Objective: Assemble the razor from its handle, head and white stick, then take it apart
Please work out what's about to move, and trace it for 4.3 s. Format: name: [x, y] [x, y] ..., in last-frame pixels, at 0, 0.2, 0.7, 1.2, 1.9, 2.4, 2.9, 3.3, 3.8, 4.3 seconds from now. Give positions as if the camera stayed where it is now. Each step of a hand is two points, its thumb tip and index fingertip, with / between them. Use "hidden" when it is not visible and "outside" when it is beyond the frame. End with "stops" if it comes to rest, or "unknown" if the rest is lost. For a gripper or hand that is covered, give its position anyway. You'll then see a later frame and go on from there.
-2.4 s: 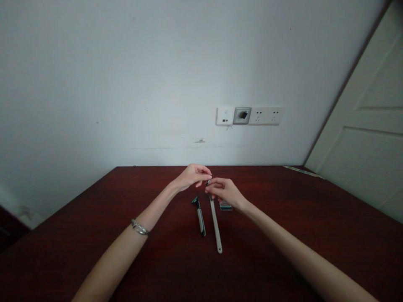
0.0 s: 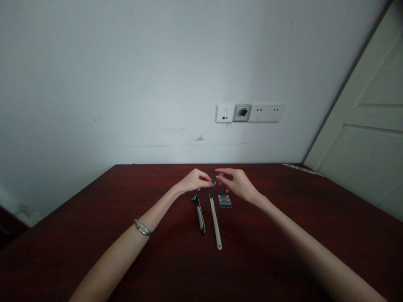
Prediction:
green razor blade cartridge: [215, 181] [211, 170] [214, 169] [215, 170] [213, 177] [212, 178] [215, 180] [225, 196] [225, 199] [224, 200]
left hand: [214, 185]/[213, 187] [213, 174]/[212, 176] [216, 171]/[216, 173] [218, 173]/[217, 175] [210, 176]/[208, 179] [209, 177]/[208, 181] [209, 175]/[208, 179] [205, 172]/[205, 178] stops
right hand: [218, 177]/[213, 172] [222, 171]/[220, 169] [217, 177]/[217, 173] [220, 176]/[217, 175] [219, 181]/[215, 179] [218, 181]/[215, 179] [221, 183]/[219, 182] [230, 198]/[229, 199] stops

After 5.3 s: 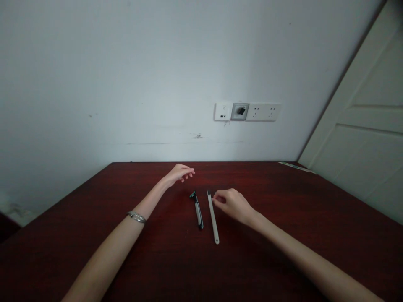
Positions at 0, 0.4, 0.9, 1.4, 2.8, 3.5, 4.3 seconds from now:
black and silver razor: [198, 211] [198, 211] [194, 203] [199, 205] [282, 201] [285, 201] [285, 201]
long white stick: [213, 217] [213, 217] [213, 217] [213, 217] [213, 217] [214, 221] [230, 195]
left hand: [195, 169]/[194, 174] [184, 170]/[183, 174] [182, 169]/[181, 173] [189, 162]/[190, 166] [215, 212]/[209, 214] [215, 213]/[210, 214] [228, 190]/[226, 194]
right hand: [214, 199]/[215, 203] [193, 211]/[202, 213] [195, 214]/[198, 213] [201, 209]/[204, 210] [274, 199]/[283, 206] [263, 196]/[271, 205] [227, 213]/[238, 225]

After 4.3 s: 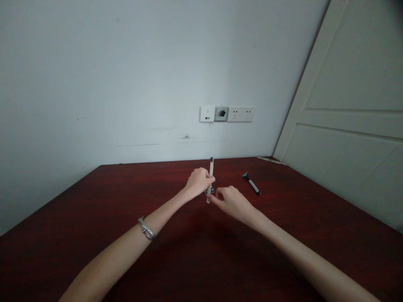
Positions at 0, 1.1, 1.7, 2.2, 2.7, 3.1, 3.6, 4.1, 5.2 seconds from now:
long white stick: [210, 179] [255, 167] [261, 181] stops
clear plastic cartridge case: [212, 190] [212, 190] [212, 190] [212, 190] [212, 190] [209, 188] [213, 189] [227, 192] [268, 181]
left hand: [211, 179]/[210, 183] [231, 163]/[229, 172] [216, 163]/[215, 170] [213, 165]/[212, 172] [208, 187]/[205, 181] [209, 195]/[205, 186] [210, 196]/[210, 187] [225, 201]/[224, 189] [213, 172]/[213, 174]
right hand: [209, 195]/[219, 204] [257, 184]/[262, 192] [267, 193]/[273, 201] [265, 192]/[271, 200] [267, 186]/[269, 194] [251, 189]/[257, 197] [238, 196]/[236, 188] [229, 199]/[227, 189] [272, 187]/[264, 180]

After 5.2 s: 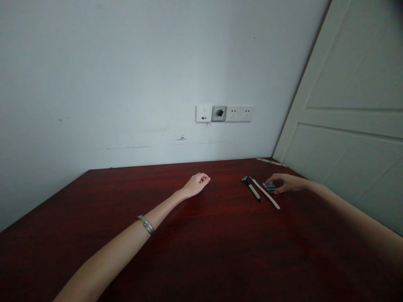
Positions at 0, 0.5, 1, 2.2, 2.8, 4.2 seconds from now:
left hand: [210, 179]/[210, 181] [205, 181]/[206, 183] [180, 181]/[177, 179] [177, 186]/[176, 182] [177, 186]/[175, 181] unknown
right hand: [274, 193]/[265, 185] [275, 191]/[263, 179] [246, 171]/[242, 161] [206, 192]/[204, 186] [207, 192]/[205, 185] [255, 194]/[258, 197]

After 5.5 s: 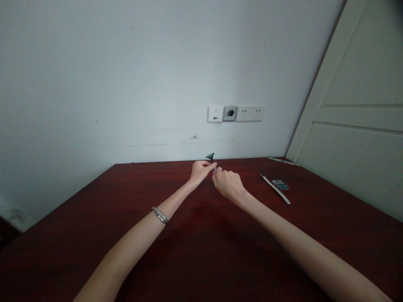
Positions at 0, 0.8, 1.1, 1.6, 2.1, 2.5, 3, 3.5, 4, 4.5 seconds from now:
black and silver razor: [213, 164] [189, 184] [187, 189] [188, 191] [188, 190] [193, 190] stops
long white stick: [276, 189] [276, 189] [276, 189] [276, 190] [272, 186] [229, 191] [210, 197] stops
left hand: [216, 163]/[214, 170] [192, 183]/[187, 186] [189, 188]/[185, 191] [190, 189]/[185, 193] [190, 188]/[185, 193] [196, 188]/[191, 190] [197, 188]/[192, 189] [198, 188]/[192, 190] [196, 185]/[191, 191] [180, 167]/[181, 173]
right hand: [215, 173]/[219, 175] [250, 176]/[255, 179] [271, 189]/[274, 188] [274, 190]/[280, 195] [270, 188]/[276, 195] [229, 193]/[236, 201] [211, 200]/[215, 208] [209, 199]/[213, 206] [216, 191]/[227, 200] [276, 180]/[285, 173]

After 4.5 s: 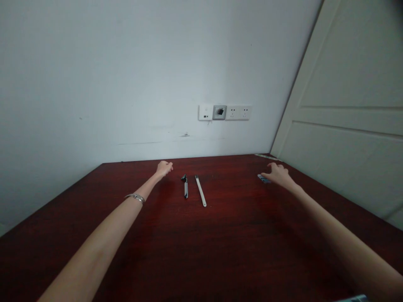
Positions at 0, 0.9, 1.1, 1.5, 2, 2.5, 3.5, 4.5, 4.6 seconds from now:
clear plastic cartridge case: [263, 179] [255, 176] [232, 176] [209, 180] stops
left hand: [171, 164]/[172, 170] [168, 171]/[170, 176] [168, 171]/[170, 176] [169, 171]/[170, 177] [167, 171]/[169, 176] [166, 170]/[168, 176] [179, 165]/[178, 170] [189, 186]/[184, 186] [188, 186]/[184, 186]
right hand: [261, 173]/[269, 167] [253, 177]/[260, 173] [230, 178]/[235, 172] [208, 184]/[212, 177] [207, 183]/[212, 177] [223, 175]/[219, 173] stops

